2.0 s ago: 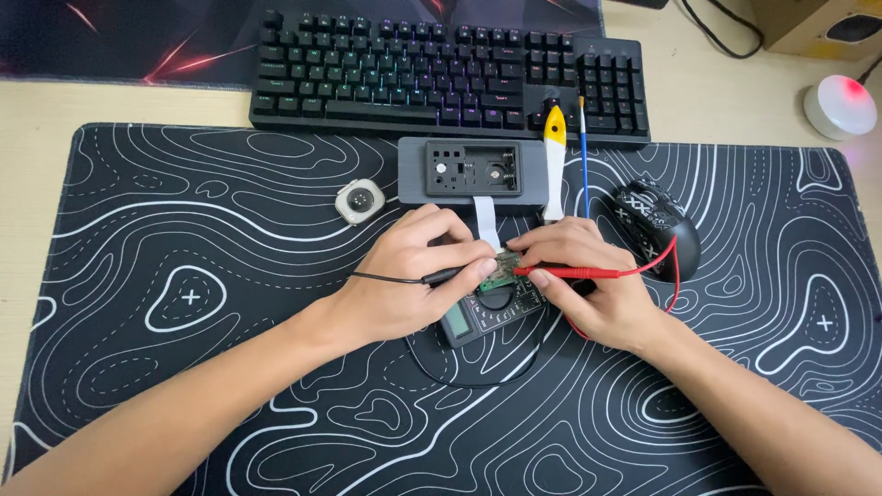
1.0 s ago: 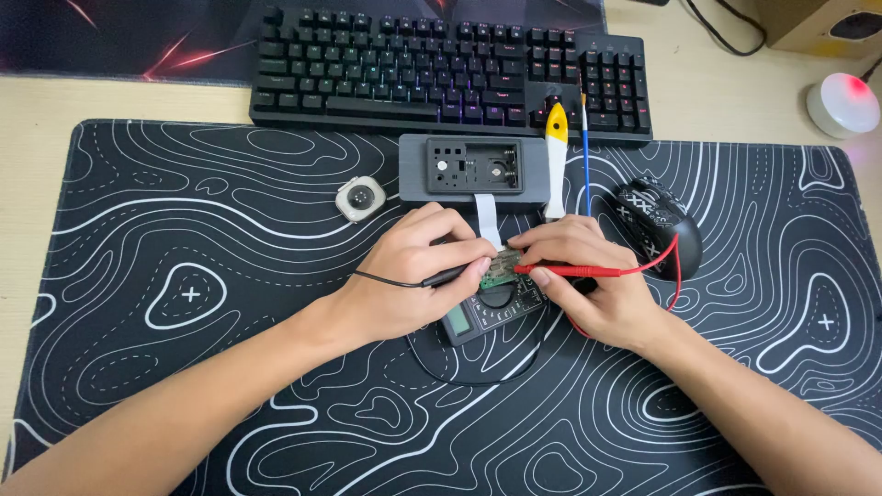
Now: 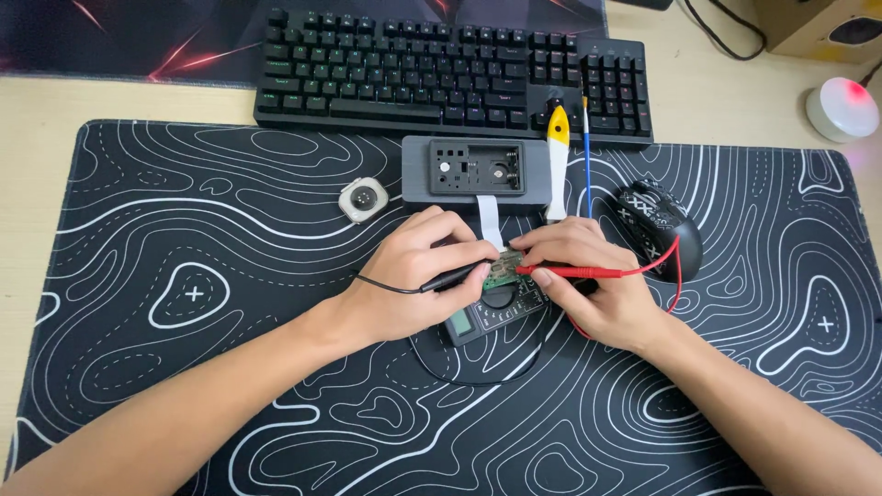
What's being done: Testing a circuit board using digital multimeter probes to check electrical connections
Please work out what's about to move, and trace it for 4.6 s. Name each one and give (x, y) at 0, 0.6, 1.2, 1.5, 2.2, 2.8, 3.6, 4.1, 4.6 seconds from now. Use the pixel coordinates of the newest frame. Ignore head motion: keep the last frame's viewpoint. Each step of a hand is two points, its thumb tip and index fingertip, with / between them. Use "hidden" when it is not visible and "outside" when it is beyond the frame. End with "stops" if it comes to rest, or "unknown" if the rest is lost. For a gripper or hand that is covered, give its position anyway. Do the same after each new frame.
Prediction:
black multimeter probe: (452, 278) (453, 277) (452, 279) (455, 280) (455, 281) (450, 277) (424, 275) stops
left hand: (488, 265)/(497, 255) (487, 263)/(504, 259) (488, 266)/(506, 266) (491, 266)/(509, 267) (489, 265)/(512, 264) (487, 270)/(502, 266) (464, 269)/(484, 259) (468, 274)/(486, 263) (471, 279)/(491, 267)

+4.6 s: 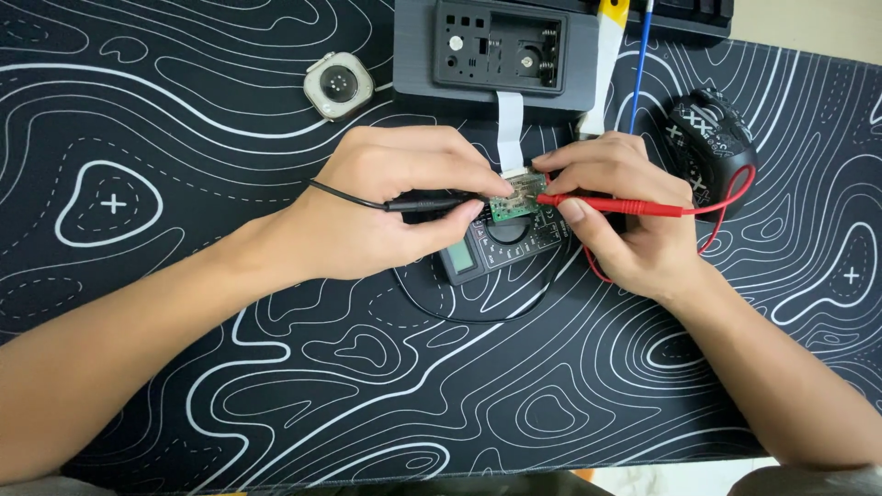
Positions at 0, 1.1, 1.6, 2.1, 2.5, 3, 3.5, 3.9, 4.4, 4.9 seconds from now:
red multimeter probe: (612, 205) (611, 198) (616, 195) (614, 195) (619, 189) (620, 190) (617, 186) (621, 186) (625, 184) (628, 181)
left hand: (485, 206)/(514, 192) (485, 207)/(520, 203) (483, 209)/(518, 203) (484, 214)/(515, 208) stops
right hand: (567, 199)/(550, 189) (569, 195)/(554, 180) (572, 193)/(555, 180) (569, 191)/(550, 182) (576, 189)/(556, 178) (572, 191)/(553, 179) (574, 186)/(554, 176) (579, 182)/(559, 177) (585, 181)/(561, 174) (590, 176)/(566, 171)

